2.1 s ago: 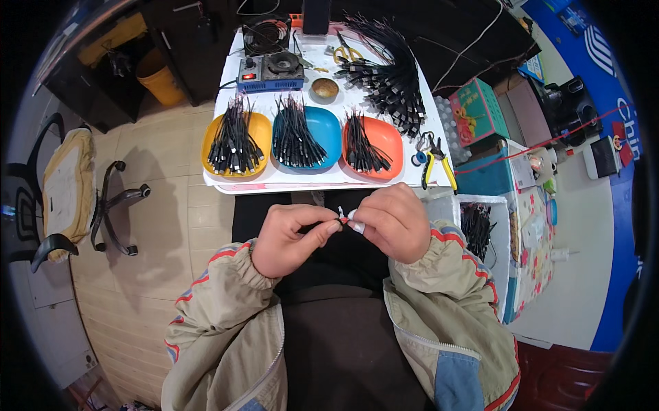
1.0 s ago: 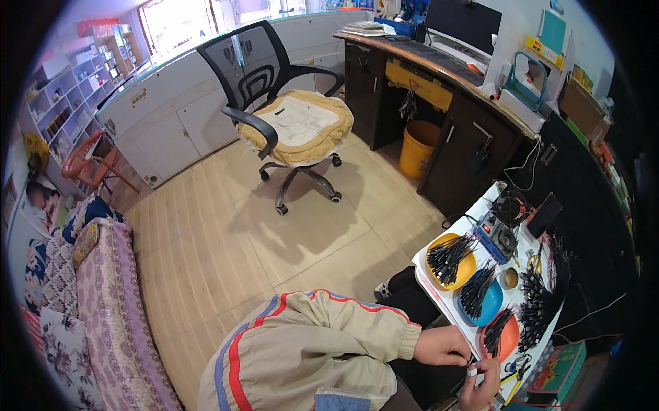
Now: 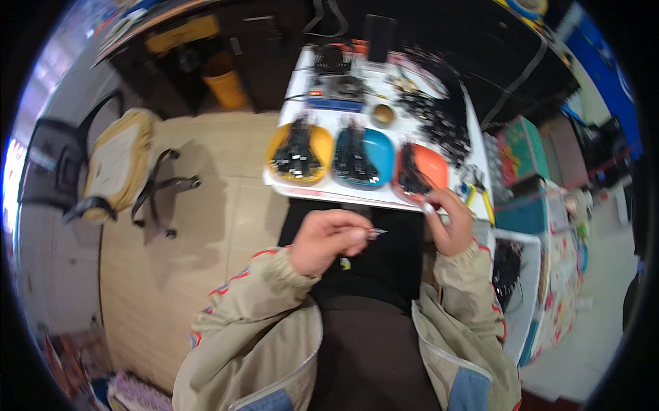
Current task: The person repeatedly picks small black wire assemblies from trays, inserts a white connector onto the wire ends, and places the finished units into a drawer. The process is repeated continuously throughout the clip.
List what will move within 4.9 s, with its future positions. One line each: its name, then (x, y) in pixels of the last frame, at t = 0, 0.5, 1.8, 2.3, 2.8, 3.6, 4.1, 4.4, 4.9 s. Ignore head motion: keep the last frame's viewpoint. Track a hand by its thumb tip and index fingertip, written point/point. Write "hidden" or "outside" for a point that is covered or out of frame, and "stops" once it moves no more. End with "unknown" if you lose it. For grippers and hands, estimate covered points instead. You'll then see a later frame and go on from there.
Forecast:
black multi-lead cable assembly: (373, 233) (369, 225) (379, 235) (377, 237) (376, 236) (378, 244) (383, 251) (382, 249) (388, 253)
left hand: (360, 233)/(369, 231) (356, 225)/(366, 221) (367, 236)/(373, 231) (370, 235)/(377, 233) (368, 233)/(376, 235) (368, 243)/(377, 243) (376, 250)/(384, 248) (373, 246)/(382, 248) (379, 249)/(389, 252)
right hand: (429, 210)/(428, 201) (386, 231)/(385, 209) (381, 233)/(378, 232) (386, 236)/(389, 230) (391, 240)/(392, 227) (396, 250)/(397, 237) (394, 258)/(394, 251) (396, 256)/(393, 246) (391, 257)/(398, 247)

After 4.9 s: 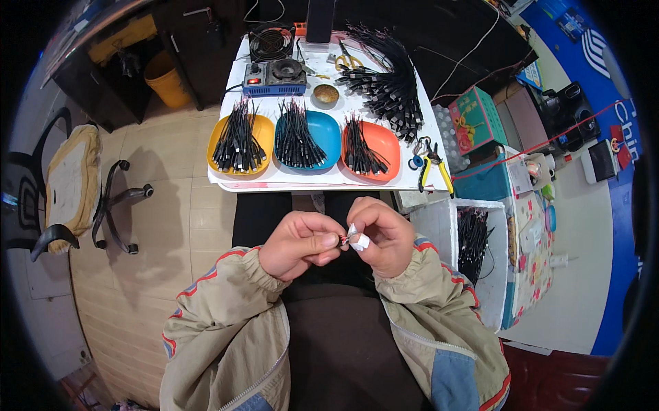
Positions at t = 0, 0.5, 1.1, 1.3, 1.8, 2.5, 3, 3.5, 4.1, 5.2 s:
black multi-lead cable assembly: (343, 239) (341, 232) (282, 160) (274, 176) (268, 184) (277, 171) (251, 188) (248, 190) (314, 144) (470, 255)
left hand: (333, 237)/(344, 238) (332, 235)/(340, 228) (322, 102)/(322, 99) (323, 97)/(319, 95) (316, 101)/(312, 99) (297, 74)/(297, 68) (272, 71)/(276, 67) (272, 73)/(277, 68) (311, 89)/(321, 93) (266, 182)/(269, 173)
right hand: (347, 244)/(352, 232) (346, 235)/(348, 225) (330, 216)/(325, 214) (319, 226)/(312, 224) (323, 217)/(317, 214) (322, 218)/(317, 216) (317, 222)/(311, 220) (317, 222)/(311, 219) (316, 188)/(315, 161) (477, 244)/(480, 242)

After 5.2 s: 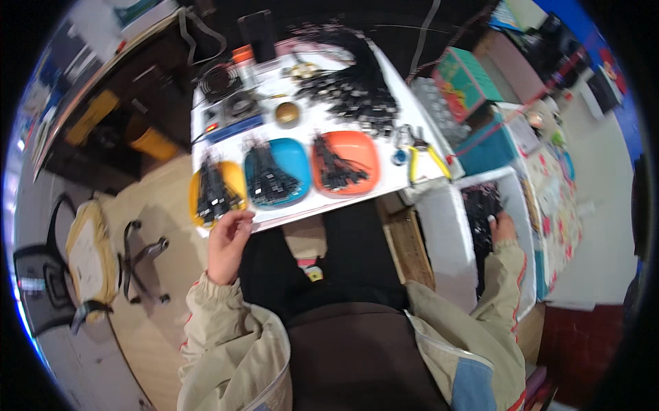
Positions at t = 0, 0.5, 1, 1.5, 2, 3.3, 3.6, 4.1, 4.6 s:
short black connector cable: hidden hidden (227, 163) (214, 167) (233, 197) (274, 224) (276, 233) (279, 236) (282, 245)
short black connector cable: hidden hidden hidden (267, 172) (284, 161) (278, 223) (278, 232) (281, 236) (283, 244)
left hand: (249, 225)/(250, 215) (225, 172)/(218, 175) (222, 175)/(219, 178) (209, 177)/(211, 174) (222, 191)/(231, 189) (269, 229)/(276, 224) (271, 237)/(278, 232) (274, 245)/(284, 241) (276, 247)/(286, 249)
right hand: (493, 219)/(497, 215) (333, 190)/(331, 182) (265, 164)/(276, 165) (262, 162)/(275, 163) (275, 149)/(281, 152) (288, 221)/(286, 211) (290, 229)/(286, 217) (287, 225)/(281, 214) (286, 235)/(279, 227)

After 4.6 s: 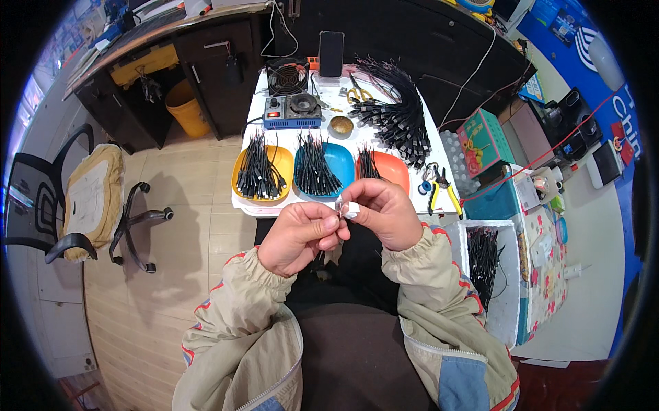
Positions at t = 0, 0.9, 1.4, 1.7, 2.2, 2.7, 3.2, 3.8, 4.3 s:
short black connector cable: (339, 217) (341, 206) (339, 202) (330, 222) (347, 209) (356, 197) (355, 199) (358, 204) (355, 207)
short black connector cable: hidden hidden (371, 174) (381, 177) (351, 216) hidden hidden hidden hidden
left hand: (333, 218)/(340, 222) (337, 212)/(343, 208) (336, 206)/(341, 204) (335, 194)/(343, 192) (346, 190)/(355, 184) (353, 200)/(358, 197) (349, 200)/(356, 199) (352, 206)/(359, 204) (351, 210)/(361, 214)
right hand: (348, 208)/(340, 202) (351, 202)/(342, 199) (372, 168)/(376, 169) (383, 163)/(385, 164) (353, 205)/(357, 201) (365, 195)/(364, 189) (366, 194)/(362, 192) (370, 198)/(367, 192) (364, 199)/(355, 200)

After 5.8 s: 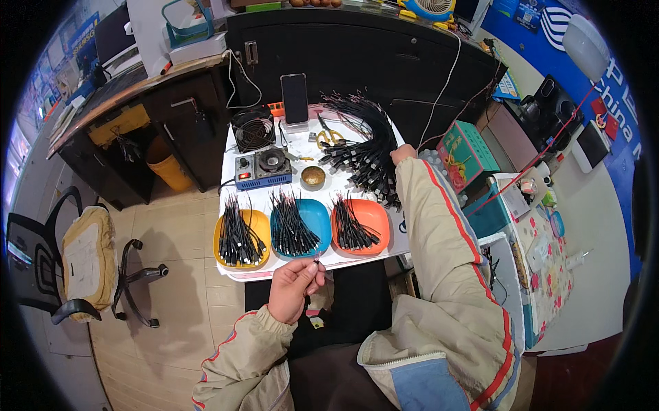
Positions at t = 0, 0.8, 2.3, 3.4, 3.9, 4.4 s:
short black connector cable: (315, 263) (309, 261) (316, 269) (322, 273) stops
long black USB cable: (391, 149) (328, 219) (319, 268) hidden hidden hidden
left hand: (314, 266)/(323, 269) (304, 230)/(314, 236) (313, 271)/(323, 269) (318, 277)/(327, 276) (321, 276)/(329, 278) (318, 283)/(320, 276)
right hand: (389, 151)/(397, 154) (324, 321)/(325, 314) (327, 273)/(327, 267) (336, 265)/(335, 259) (340, 275)/(338, 267) (336, 282)/(341, 271)

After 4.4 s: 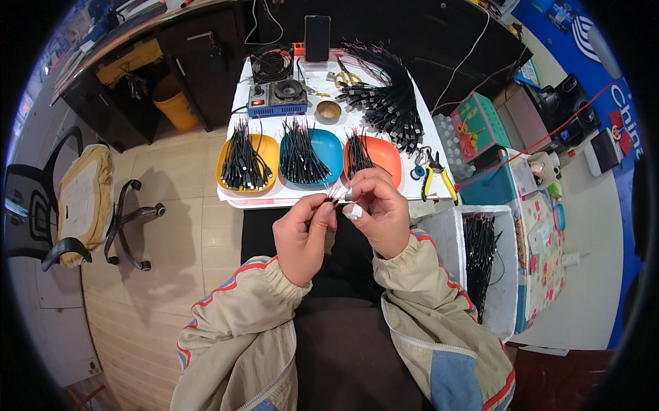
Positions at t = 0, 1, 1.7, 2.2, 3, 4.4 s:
short black connector cable: (332, 201) (347, 222) (344, 221) (343, 221) (346, 250) (349, 246)
left hand: (328, 206)/(331, 199) (342, 226)/(354, 227) (338, 224)/(348, 226) (336, 227)/(342, 231) (340, 250)/(345, 258) (344, 255)/(348, 251)
right hand: (347, 208)/(353, 197) (356, 213)/(349, 208) (351, 207)/(339, 196) (352, 206)/(351, 209) (361, 250)/(358, 238) (359, 249)/(362, 237)

